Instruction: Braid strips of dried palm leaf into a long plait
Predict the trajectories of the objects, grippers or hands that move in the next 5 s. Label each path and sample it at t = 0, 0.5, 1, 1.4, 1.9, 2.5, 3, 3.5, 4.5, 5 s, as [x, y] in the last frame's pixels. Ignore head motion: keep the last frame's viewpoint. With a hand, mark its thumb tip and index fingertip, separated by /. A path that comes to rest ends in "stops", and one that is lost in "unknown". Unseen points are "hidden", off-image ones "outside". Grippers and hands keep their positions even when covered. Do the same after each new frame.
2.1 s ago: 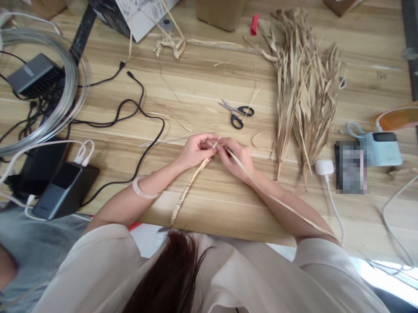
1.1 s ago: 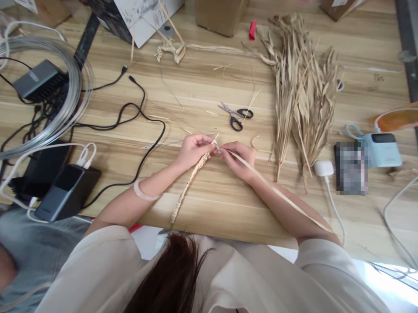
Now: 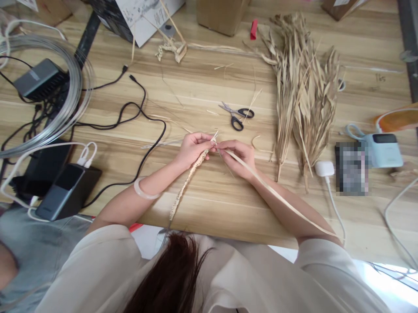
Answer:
left hand: [218, 144]/[215, 142] [219, 144]/[217, 145] [221, 145]/[218, 146] [222, 144]/[217, 145] [223, 146]/[217, 147] [221, 144]/[212, 145] [219, 141]/[212, 144] [217, 135]/[214, 142] [218, 141]/[208, 140] [220, 141]/[208, 140]
right hand: [222, 152]/[218, 151] [221, 151]/[212, 151] [221, 148]/[219, 148] [223, 143]/[223, 147] [220, 145]/[222, 150] [225, 140]/[222, 145] [229, 136]/[228, 140] [231, 133]/[232, 138] [233, 132]/[233, 136] [235, 131]/[233, 142]

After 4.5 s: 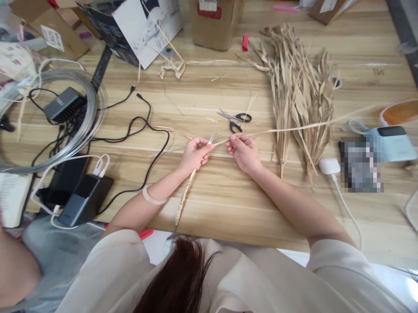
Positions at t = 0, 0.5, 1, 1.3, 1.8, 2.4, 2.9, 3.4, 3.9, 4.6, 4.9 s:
right hand: [231, 136]/[232, 140] [233, 135]/[232, 146] [240, 133]/[236, 134] [233, 140]/[235, 137] [238, 134]/[238, 138] [226, 144]/[230, 141] [229, 140]/[229, 143] [225, 144]/[225, 144] [224, 146]/[226, 144] [228, 141]/[229, 144] [228, 141]/[234, 146]

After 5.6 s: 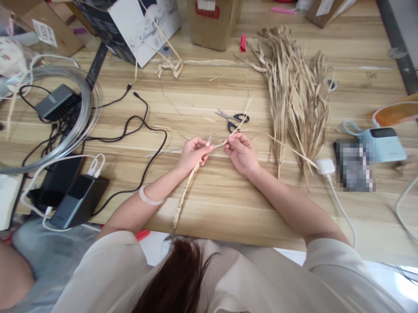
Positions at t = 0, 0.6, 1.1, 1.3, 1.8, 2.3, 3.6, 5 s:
right hand: [229, 139]/[233, 140] [235, 134]/[237, 138] [239, 132]/[240, 140] [238, 132]/[239, 138] [238, 130]/[239, 135] [240, 129]/[242, 133] [241, 129]/[243, 135] [244, 130]/[243, 134]

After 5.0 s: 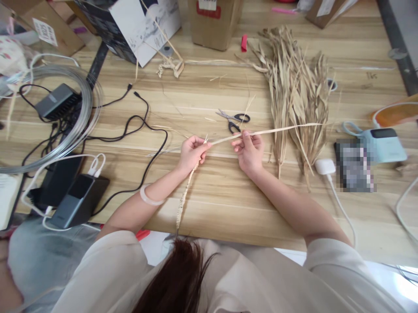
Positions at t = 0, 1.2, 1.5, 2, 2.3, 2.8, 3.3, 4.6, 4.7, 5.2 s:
right hand: [245, 130]/[244, 134] [221, 155]/[216, 152] [220, 155]/[214, 150] [223, 150]/[217, 148] [223, 148]/[223, 146] [228, 143]/[232, 141] [234, 141]/[237, 135] [222, 150]/[220, 147] [222, 151]/[218, 146] [219, 158]/[211, 146]

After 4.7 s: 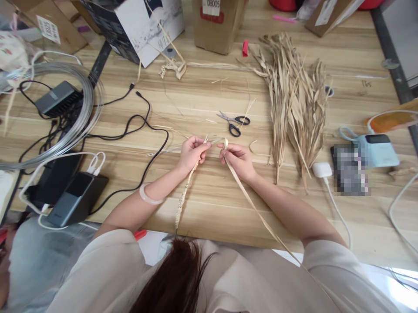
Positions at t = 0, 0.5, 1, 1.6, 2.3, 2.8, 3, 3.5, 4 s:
right hand: [222, 152]/[218, 147] [219, 159]/[212, 147] [223, 153]/[220, 161] [226, 148]/[221, 150] [233, 145]/[224, 149] [228, 151]/[226, 153] [221, 156]/[220, 159] [216, 162]/[211, 145] [217, 159]/[217, 157]

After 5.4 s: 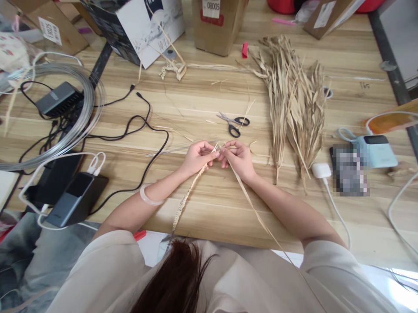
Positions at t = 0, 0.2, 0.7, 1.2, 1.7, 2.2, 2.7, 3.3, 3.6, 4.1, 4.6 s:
left hand: [222, 154]/[213, 153] [223, 155]/[216, 153] [224, 156]/[217, 155] [221, 155]/[215, 150] [221, 154]/[217, 146] [219, 152]/[216, 147] [219, 151]/[217, 146] [217, 146]/[213, 145] [218, 147]/[214, 146] [219, 150]/[217, 148] [222, 152]/[218, 155]
right hand: [220, 148]/[225, 148] [220, 147]/[227, 148] [219, 150]/[225, 150] [218, 151]/[223, 152] [219, 152]/[220, 152] [220, 156]/[219, 153] [223, 162]/[220, 161] [223, 163]/[220, 160] [234, 146]/[219, 147] [219, 154]/[216, 150] [224, 157]/[216, 154]

